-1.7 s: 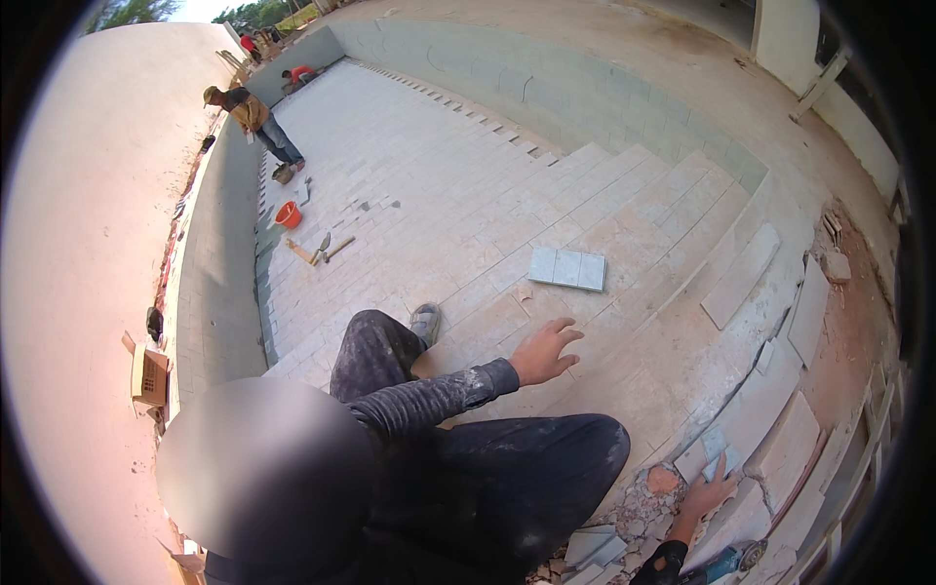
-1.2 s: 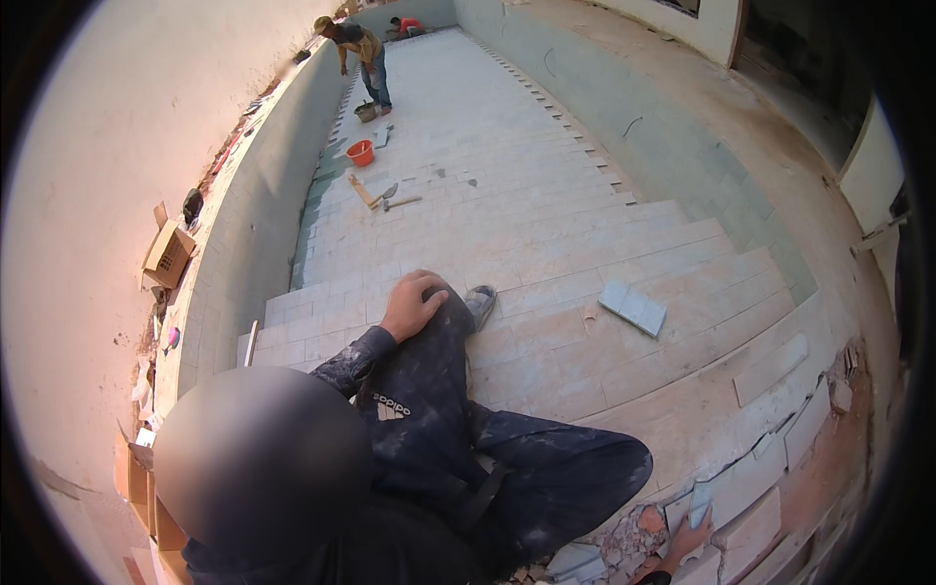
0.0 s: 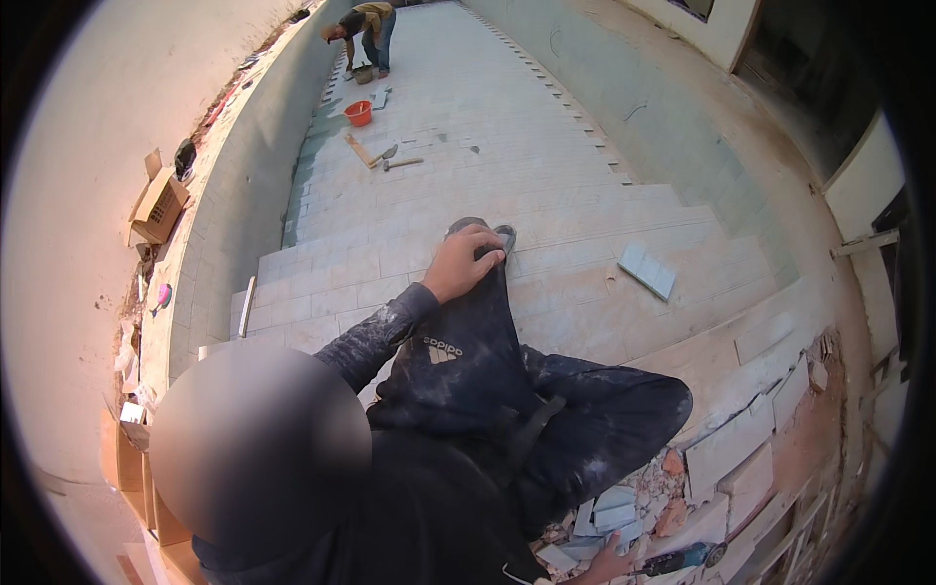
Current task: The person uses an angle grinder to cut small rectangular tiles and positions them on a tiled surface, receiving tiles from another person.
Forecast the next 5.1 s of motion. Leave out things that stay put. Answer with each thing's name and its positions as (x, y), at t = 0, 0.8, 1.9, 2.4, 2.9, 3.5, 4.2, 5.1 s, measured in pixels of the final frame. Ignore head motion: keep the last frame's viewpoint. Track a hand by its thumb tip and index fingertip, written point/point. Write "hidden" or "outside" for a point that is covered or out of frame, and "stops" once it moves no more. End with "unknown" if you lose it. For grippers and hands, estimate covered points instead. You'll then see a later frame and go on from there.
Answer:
light blue rectangular tile: (646, 271) (646, 271) (658, 270) (656, 275) (660, 274) (695, 281) (756, 388) (709, 451)
left hand: (506, 251)/(506, 240) (674, 276)/(666, 268) (642, 294)/(673, 265) (634, 287)/(667, 265) (634, 282)/(668, 257) (662, 287)/(699, 256) (720, 386)/(771, 361) (686, 430)/(713, 416)
right hand: (612, 534)/(639, 538) (751, 413)/(750, 406) (714, 366)/(715, 367) (706, 364)/(708, 366) (705, 365)/(709, 367) (707, 364)/(708, 367) (745, 415)/(738, 403) (701, 487)/(694, 484)

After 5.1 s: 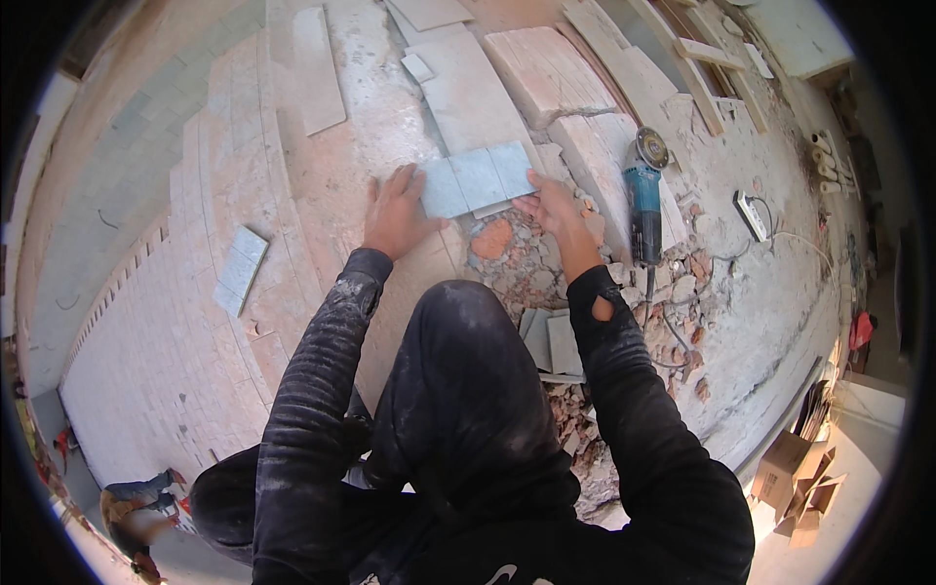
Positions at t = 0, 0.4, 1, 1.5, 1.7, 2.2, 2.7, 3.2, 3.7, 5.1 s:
teal angle grinder: (645, 197) (645, 197) (645, 189) (674, 292) (691, 317) (728, 332) hidden outside hidden (579, 190)
left hand: (439, 223)/(419, 172) (439, 222)/(417, 172) (372, 280)/(356, 270) (549, 460)/(516, 455) (538, 472)/(510, 471) (517, 524)/(490, 519) (403, 504)/(341, 423) (414, 185)/(327, 81) (709, 183)/(711, 123) (441, 221)/(418, 170)
right hand: (530, 169)/(522, 173) (584, 189)/(605, 179) (629, 217)/(653, 214) (648, 313)/(635, 299) (669, 335)/(655, 314) (710, 349)/(700, 327) unknown

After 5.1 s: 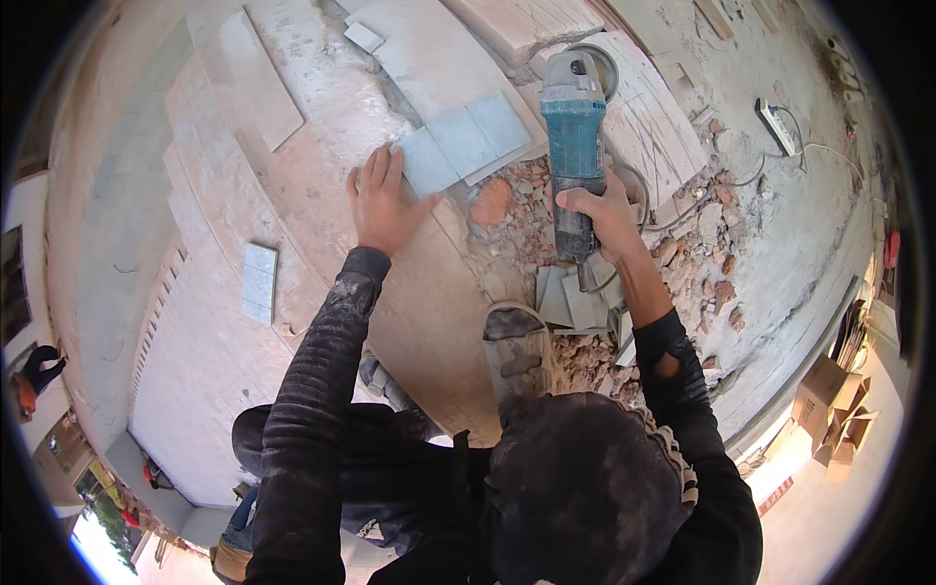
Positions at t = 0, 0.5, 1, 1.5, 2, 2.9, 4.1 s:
teal angle grinder: (575, 146) (525, 145) (414, 151) stops
left hand: (435, 195)/(397, 149) (434, 188)/(401, 148) (417, 196)/(408, 161) stops
right hand: (562, 194)/(563, 167) (519, 204)/(536, 162) (429, 207)/(453, 174) (424, 201)/(449, 170) stops

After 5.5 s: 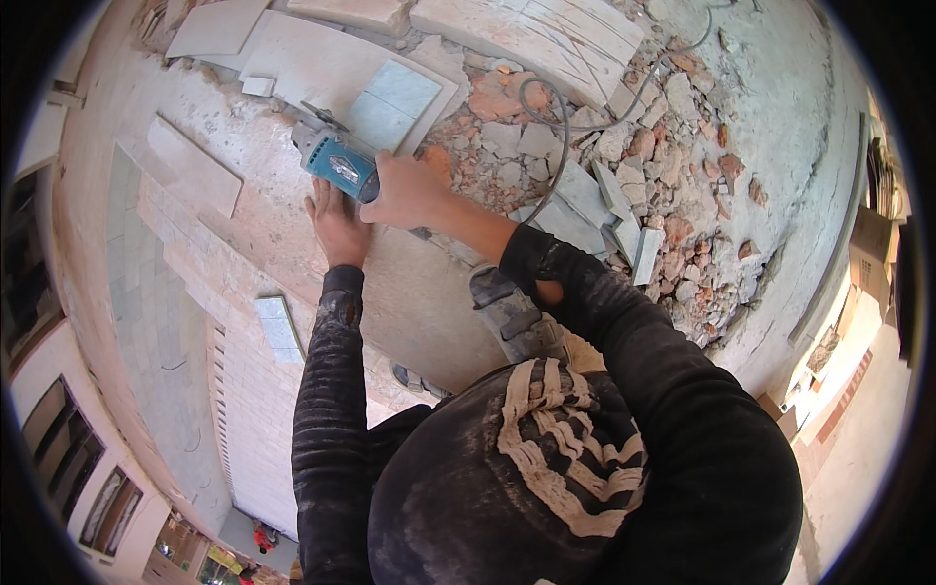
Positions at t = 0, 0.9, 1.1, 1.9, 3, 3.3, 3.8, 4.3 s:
teal angle grinder: (339, 164) (350, 173) (353, 175) (366, 183) (384, 194) (389, 198) (389, 199) (374, 187)
right hand: (373, 212)/(391, 173) (383, 222)/(401, 179) (386, 224)/(404, 182) (395, 230)/(414, 191) (421, 246)/(436, 209) (425, 248)/(440, 209) (426, 247)/(441, 209) (413, 236)/(427, 201)

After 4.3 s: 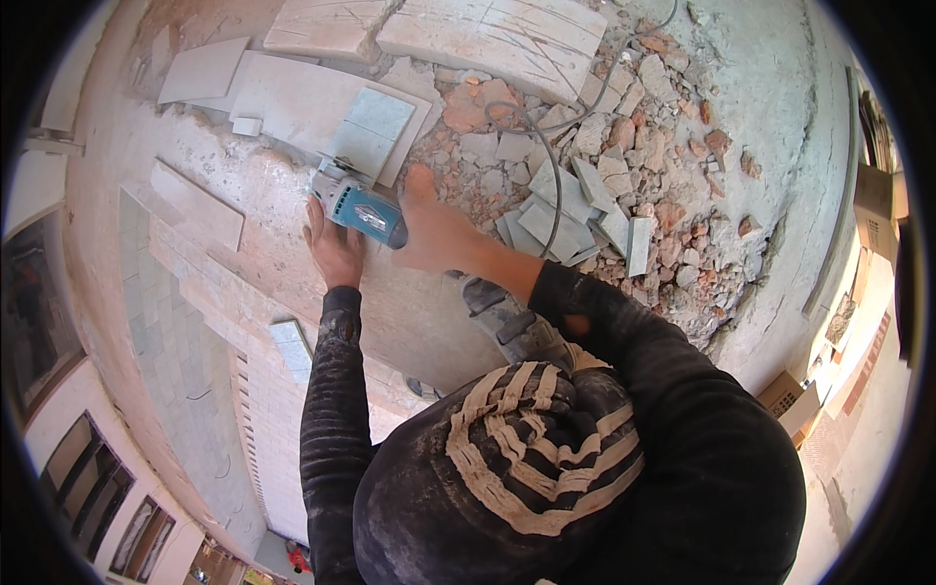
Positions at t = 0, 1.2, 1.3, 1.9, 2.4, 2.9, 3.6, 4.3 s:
teal angle grinder: (363, 211) (327, 192) (324, 191) (324, 190) (325, 190) (329, 192) (336, 195) (339, 197)
right hand: (404, 252)/(415, 217) (360, 233)/(374, 199) (358, 232)/(372, 199) (358, 230)/(372, 197) (357, 232)/(373, 198) (361, 235)/(377, 198) (366, 237)/(382, 201) (372, 241)/(387, 201)

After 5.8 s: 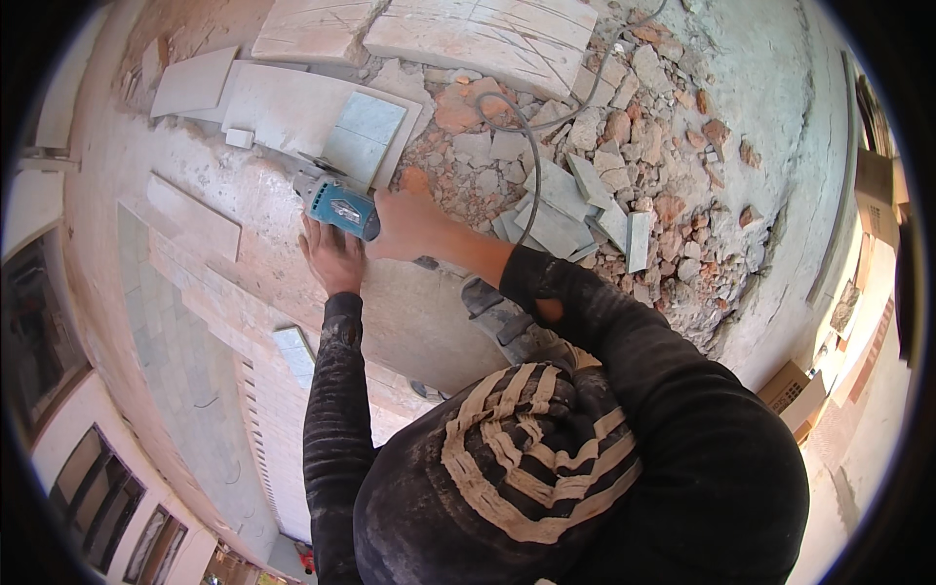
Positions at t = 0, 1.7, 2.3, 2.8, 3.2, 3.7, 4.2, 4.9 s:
teal angle grinder: (341, 208) hidden (356, 214) (358, 214) (358, 214) (365, 217) (376, 220) (383, 222)

